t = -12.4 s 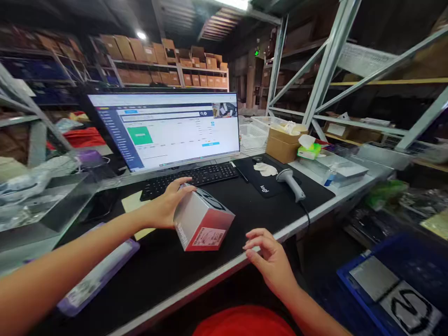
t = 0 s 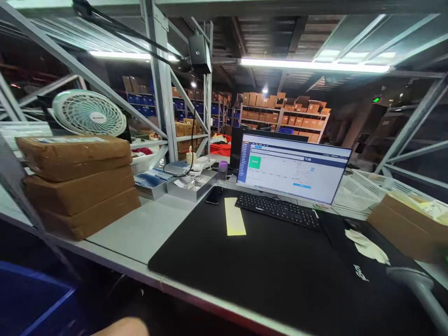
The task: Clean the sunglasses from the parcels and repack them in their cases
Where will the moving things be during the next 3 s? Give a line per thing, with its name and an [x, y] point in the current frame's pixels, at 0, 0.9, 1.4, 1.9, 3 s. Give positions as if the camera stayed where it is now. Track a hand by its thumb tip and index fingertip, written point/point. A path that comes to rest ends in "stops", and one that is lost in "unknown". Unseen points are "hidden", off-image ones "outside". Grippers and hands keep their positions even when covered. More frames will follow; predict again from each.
taped brown cardboard parcel: [78, 155] [78, 155] [71, 156] [153, 178] [292, 237]

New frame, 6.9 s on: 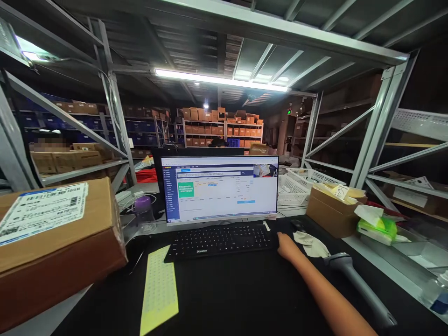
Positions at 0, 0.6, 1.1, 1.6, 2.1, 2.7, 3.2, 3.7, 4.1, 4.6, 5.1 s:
taped brown cardboard parcel: hidden [191, 333] [196, 326] [197, 323] [210, 322] [201, 335] [204, 305] [207, 309] [206, 304] stops
black utility knife: [274, 237] [284, 231] [255, 251] [207, 282] [268, 300] [223, 274] [213, 271] [227, 286] [270, 266] [223, 257] [233, 253]
right hand: [273, 244]/[274, 238] [286, 240]/[281, 229] [225, 272]/[216, 268] [218, 278]/[208, 279] [290, 299]/[271, 293] [215, 297]/[213, 270] [227, 272]/[219, 270] [247, 276]/[239, 283] [279, 264]/[268, 264] [214, 278]/[215, 262] [225, 261]/[225, 256]

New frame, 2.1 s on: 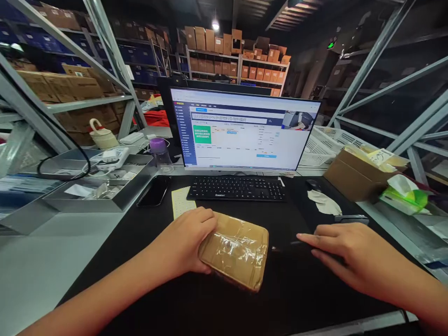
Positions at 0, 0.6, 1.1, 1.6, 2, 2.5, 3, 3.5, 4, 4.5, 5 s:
taped brown cardboard parcel: [234, 250] [228, 258] [228, 237] [231, 240] [229, 236] [228, 238] [228, 238] [227, 238] [230, 242] [229, 244] [206, 281]
black utility knife: [293, 245] [244, 216] [236, 214] [252, 228] [296, 218] [244, 203] [253, 201] [275, 257] [264, 232] [255, 211] [245, 245]
left hand: [206, 268]/[211, 238] [209, 263]/[202, 254] [210, 255]/[208, 224] [210, 260]/[207, 231] [213, 254]/[207, 232] [223, 230]/[202, 238] [233, 235]/[217, 232] [249, 237]/[233, 239] [249, 253]/[233, 243] [236, 263]/[227, 254] [179, 258]/[179, 253]
right hand: [316, 248]/[295, 240] [239, 234]/[235, 213] [253, 217]/[243, 214] [274, 224]/[264, 228] [306, 218]/[292, 216] [239, 220]/[237, 206] [246, 207]/[244, 202] [293, 249]/[277, 239] [294, 207]/[285, 199] [246, 224]/[242, 214] [242, 275]/[229, 251]

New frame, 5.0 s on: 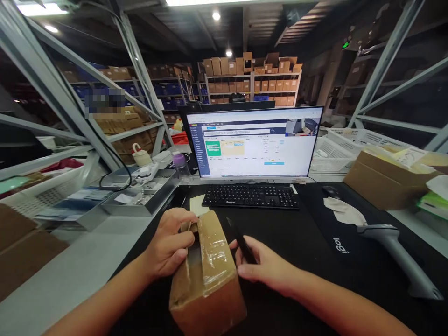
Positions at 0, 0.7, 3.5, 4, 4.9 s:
taped brown cardboard parcel: [206, 273] [157, 300] [171, 280] [165, 285] [172, 277]
black utility knife: [243, 245] [233, 244] hidden hidden hidden
left hand: [183, 248]/[188, 248] [140, 296]/[161, 263] outside/[166, 314] [159, 314]/[151, 288] [145, 300]/[147, 280]
right hand: [236, 271]/[231, 251] [230, 244]/[220, 253] [202, 232]/[201, 218] [188, 251]/[197, 269] [219, 293]/[202, 238]

